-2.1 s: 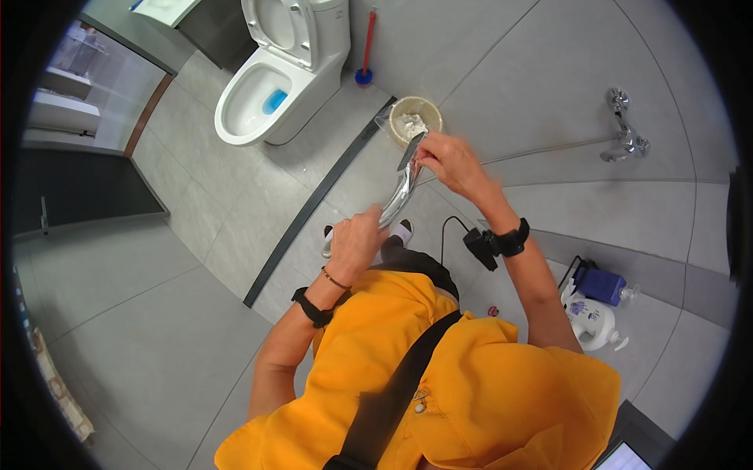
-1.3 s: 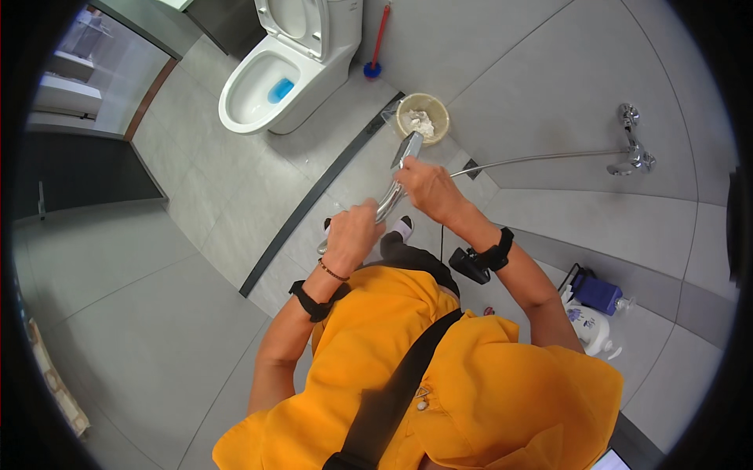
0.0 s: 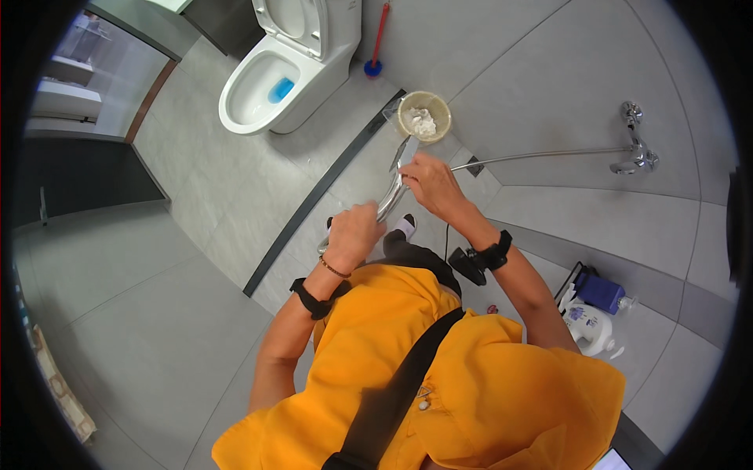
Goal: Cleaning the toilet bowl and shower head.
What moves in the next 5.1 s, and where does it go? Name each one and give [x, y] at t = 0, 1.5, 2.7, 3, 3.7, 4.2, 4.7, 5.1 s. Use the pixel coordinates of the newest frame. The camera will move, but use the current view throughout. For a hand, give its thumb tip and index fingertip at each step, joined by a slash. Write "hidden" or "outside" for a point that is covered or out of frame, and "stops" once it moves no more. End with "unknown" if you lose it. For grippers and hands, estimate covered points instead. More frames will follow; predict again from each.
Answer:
chrome handheld shower head: [398, 180] [412, 149] [395, 147] [393, 147] [397, 154] stops
left hand: [382, 223]/[369, 213] [389, 194]/[379, 184] [402, 187]/[387, 185] [402, 189]/[389, 189] [414, 202]/[400, 208] stops
right hand: [412, 174]/[409, 175] [436, 141]/[425, 136] [417, 137]/[401, 121] [418, 140]/[400, 121] [415, 155]/[393, 137] [412, 148]/[390, 142] [409, 158]/[391, 139] [410, 160]/[390, 139]

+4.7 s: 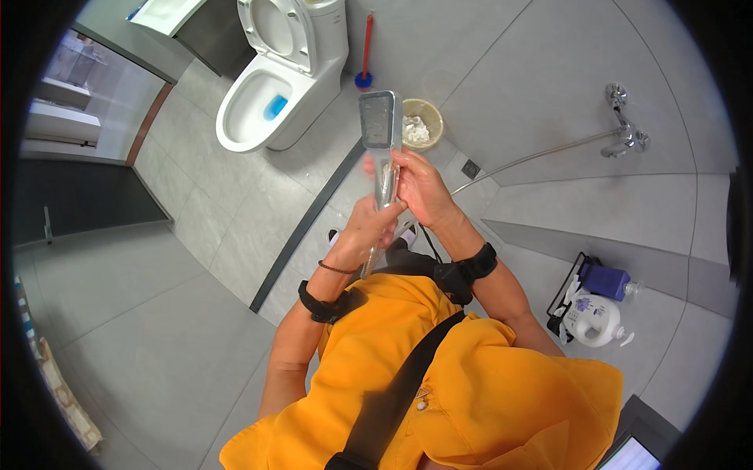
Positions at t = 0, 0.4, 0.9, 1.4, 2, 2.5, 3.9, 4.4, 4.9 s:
chrome handheld shower head: [382, 156] [381, 157] [383, 162] [383, 156] [437, 145] [468, 112] [455, 47] stops
left hand: [403, 199]/[393, 209] [403, 201]/[392, 210] [403, 206]/[392, 212] [402, 199]/[391, 208] [449, 186]/[439, 195] [477, 152]/[468, 160] [464, 74]/[460, 85] stops
right hand: [395, 158]/[378, 142] [397, 160]/[377, 142] [397, 164]/[379, 152] [399, 163]/[377, 146] [445, 165]/[426, 144] [483, 121]/[459, 108] [467, 74]/[464, 69] [470, 49]/[470, 38] [467, 63]/[469, 60]

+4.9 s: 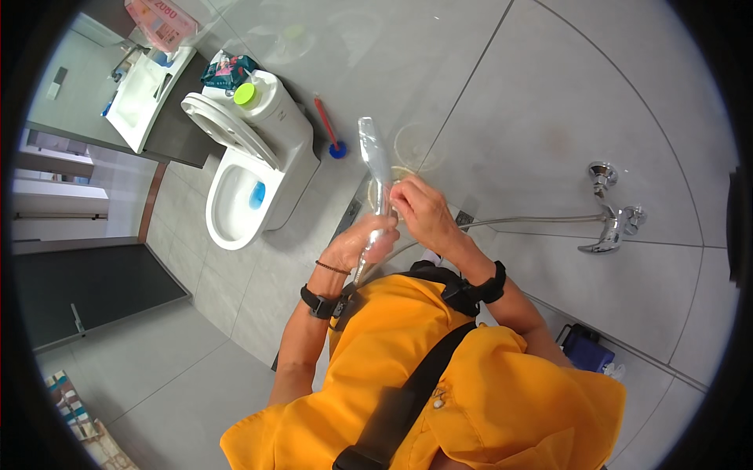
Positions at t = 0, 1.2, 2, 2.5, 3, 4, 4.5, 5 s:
chrome handheld shower head: [381, 177] [389, 179] [396, 179] [395, 176] [395, 173] stops
left hand: [393, 216]/[388, 224] [399, 237]/[385, 244] [399, 234]/[391, 237] [409, 220]/[402, 206] [415, 220]/[403, 209] [408, 215]/[391, 201] [409, 218]/[395, 205] [411, 221]/[403, 202]
right hand: [396, 197]/[398, 193] [413, 182]/[398, 166] [410, 165]/[404, 141] [404, 175]/[401, 171] [410, 181]/[397, 167] [419, 168]/[403, 166] [419, 170]/[411, 170] [410, 165]/[405, 169]

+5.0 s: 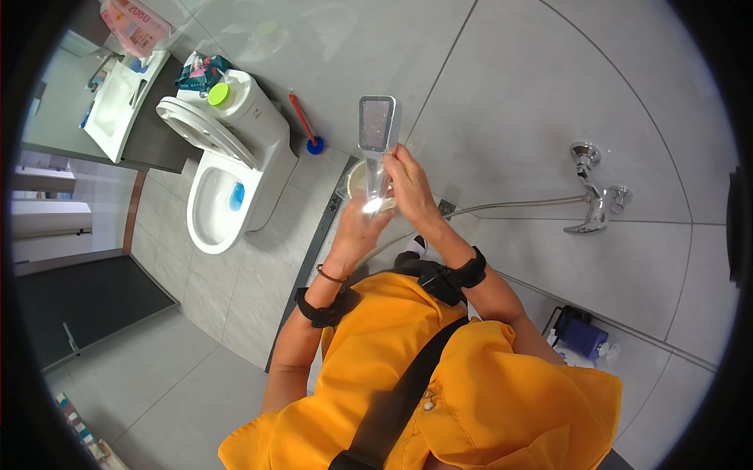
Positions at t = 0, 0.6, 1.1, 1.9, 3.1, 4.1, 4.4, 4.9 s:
left hand: [392, 212]/[383, 192] [393, 214]/[387, 196] [399, 214]/[395, 197] [392, 210]/[386, 195] [398, 213]/[388, 214] [392, 214]/[377, 221] stops
right hand: [388, 154]/[382, 158] [394, 158]/[378, 161] [392, 169]/[373, 161] [389, 174]/[371, 163] [396, 180]/[385, 173] [394, 184]/[390, 180] [385, 179]/[381, 173] [406, 161]/[404, 161]

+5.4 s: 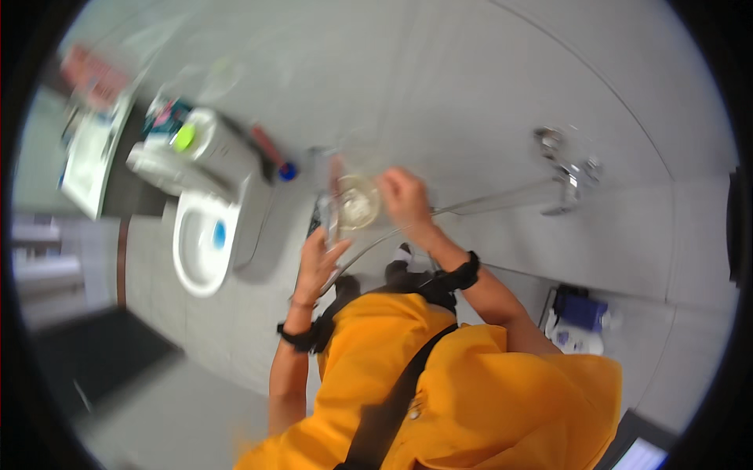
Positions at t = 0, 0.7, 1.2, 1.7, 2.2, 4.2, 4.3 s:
chrome handheld shower head: [329, 200] [212, 239] [198, 288] [198, 286] [176, 283] [209, 261] [210, 261]
left hand: [346, 241]/[335, 239] [238, 247]/[238, 239] [210, 278]/[212, 283] [211, 280]/[212, 283] [189, 278]/[192, 281] [226, 268]/[225, 273] [227, 267]/[226, 272]
right hand: [381, 176]/[383, 180] [562, 220]/[576, 216] [556, 182]/[556, 190] [570, 189]/[568, 194] [471, 234]/[479, 219] [198, 249]/[196, 244] [201, 252]/[199, 248]

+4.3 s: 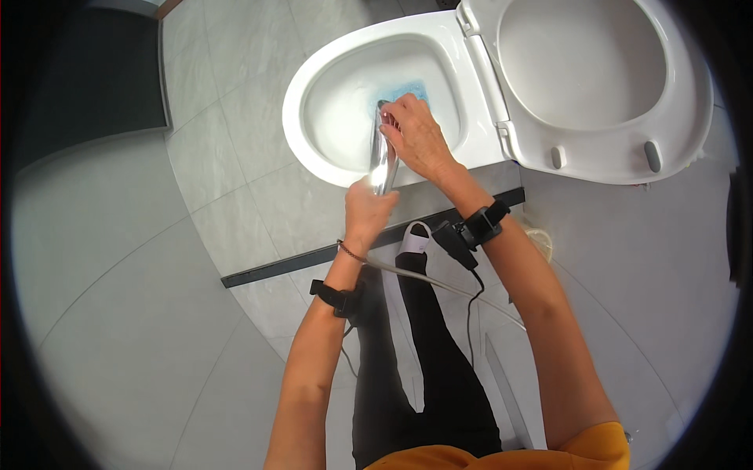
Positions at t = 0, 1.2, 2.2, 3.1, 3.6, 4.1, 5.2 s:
chrome handheld shower head: [384, 148] [382, 145] [335, 178] [375, 148] [397, 132] [401, 137] [390, 161]
left hand: [396, 189]/[386, 193] [396, 188]/[390, 183] [362, 220]/[355, 216] [396, 183]/[394, 189] [409, 168]/[400, 180] [405, 178]/[396, 182] [393, 191]/[382, 194]
right hand: [392, 119]/[394, 109] [390, 160]/[392, 150] [397, 135]/[395, 124] [383, 165]/[387, 149] [403, 144]/[409, 128] [398, 137]/[408, 118] [387, 175]/[393, 164]

